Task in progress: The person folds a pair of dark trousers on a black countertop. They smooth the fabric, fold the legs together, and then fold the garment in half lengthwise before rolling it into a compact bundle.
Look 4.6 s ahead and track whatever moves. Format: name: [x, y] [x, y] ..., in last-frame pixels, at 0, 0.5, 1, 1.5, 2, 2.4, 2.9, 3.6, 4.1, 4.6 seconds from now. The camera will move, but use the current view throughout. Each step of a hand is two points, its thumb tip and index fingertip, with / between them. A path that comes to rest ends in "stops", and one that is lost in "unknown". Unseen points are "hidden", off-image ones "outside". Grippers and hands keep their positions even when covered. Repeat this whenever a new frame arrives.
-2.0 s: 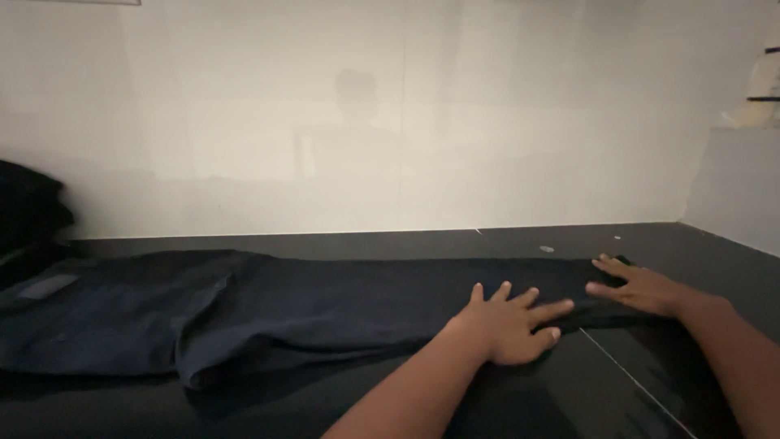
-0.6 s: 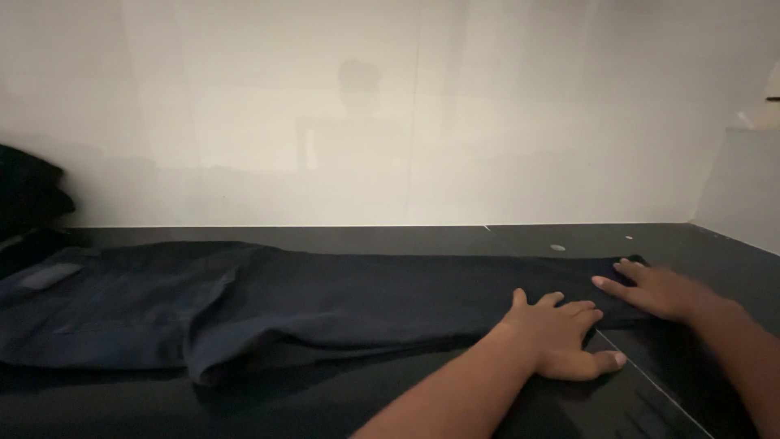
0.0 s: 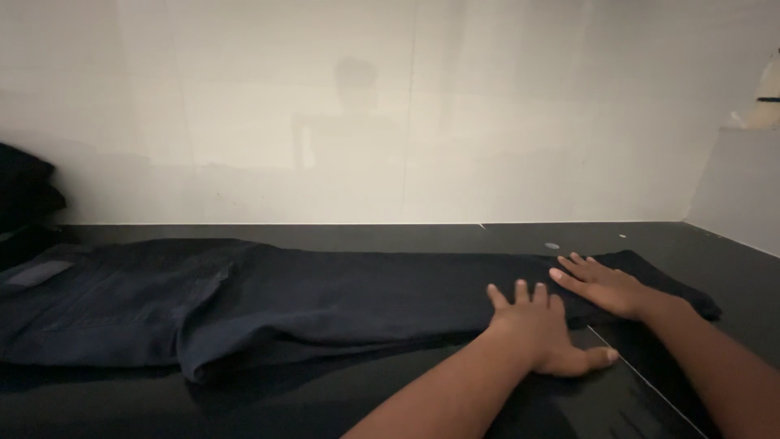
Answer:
left hand: [611, 359]/[564, 298] [568, 346]/[533, 297] [459, 343]/[448, 299] [458, 339]/[436, 300] [408, 301]/[384, 287] [360, 303]/[303, 290] [327, 306]/[277, 287] [202, 293]/[199, 263] [204, 292]/[179, 281] [294, 304]/[296, 276]
right hand: [559, 281]/[566, 258] [558, 279]/[562, 257] [563, 278]/[565, 262] [400, 275]/[417, 260] [406, 279]/[422, 261] [402, 277]/[423, 260] [400, 277]/[421, 259] [395, 289]/[426, 260] [396, 286]/[425, 260] [347, 310]/[356, 276]

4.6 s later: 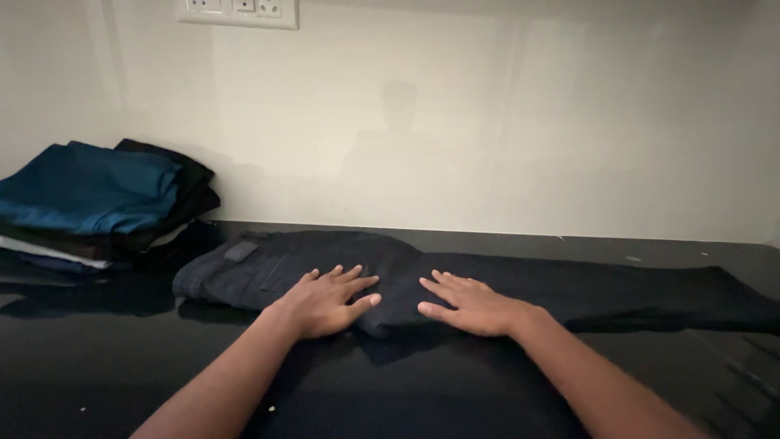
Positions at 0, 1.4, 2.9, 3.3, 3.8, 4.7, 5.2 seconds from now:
dark navy trousers: [466, 294] [466, 290] [471, 294] [476, 297] [477, 306] [478, 320] [480, 321]
left hand: [376, 300]/[373, 275] [299, 268]/[277, 258] [294, 247]/[291, 235] [388, 292]/[379, 259] [394, 302]/[378, 266] [379, 286]/[373, 263] [330, 256]/[324, 250]
right hand: [423, 309]/[426, 278] [406, 310]/[394, 284] [457, 307]/[468, 275] [460, 310]/[468, 274] [451, 292]/[479, 289] [433, 302]/[455, 273] [444, 284]/[458, 263]

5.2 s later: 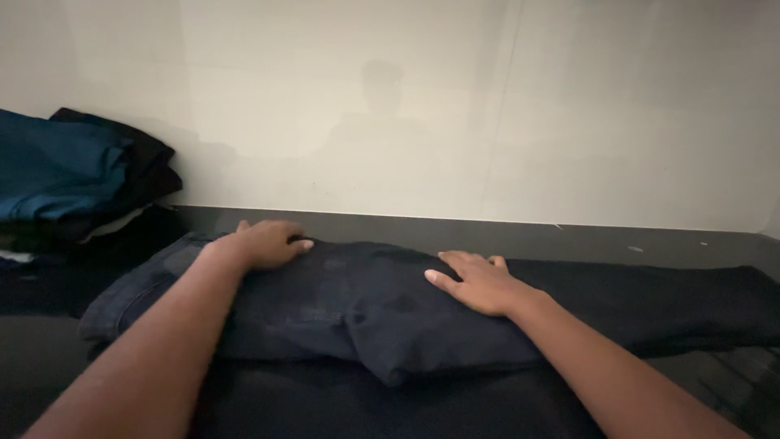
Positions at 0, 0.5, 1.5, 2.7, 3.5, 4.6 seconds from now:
left hand: [309, 246]/[303, 240] [281, 264]/[286, 252] [298, 238]/[286, 238] [299, 248]/[291, 242] [337, 268]/[340, 249] [224, 249]/[214, 247]
right hand: [430, 277]/[444, 254] [433, 283]/[441, 258] [417, 291]/[421, 257] [417, 290]/[420, 260] [416, 286]/[423, 256] [423, 286]/[429, 258]

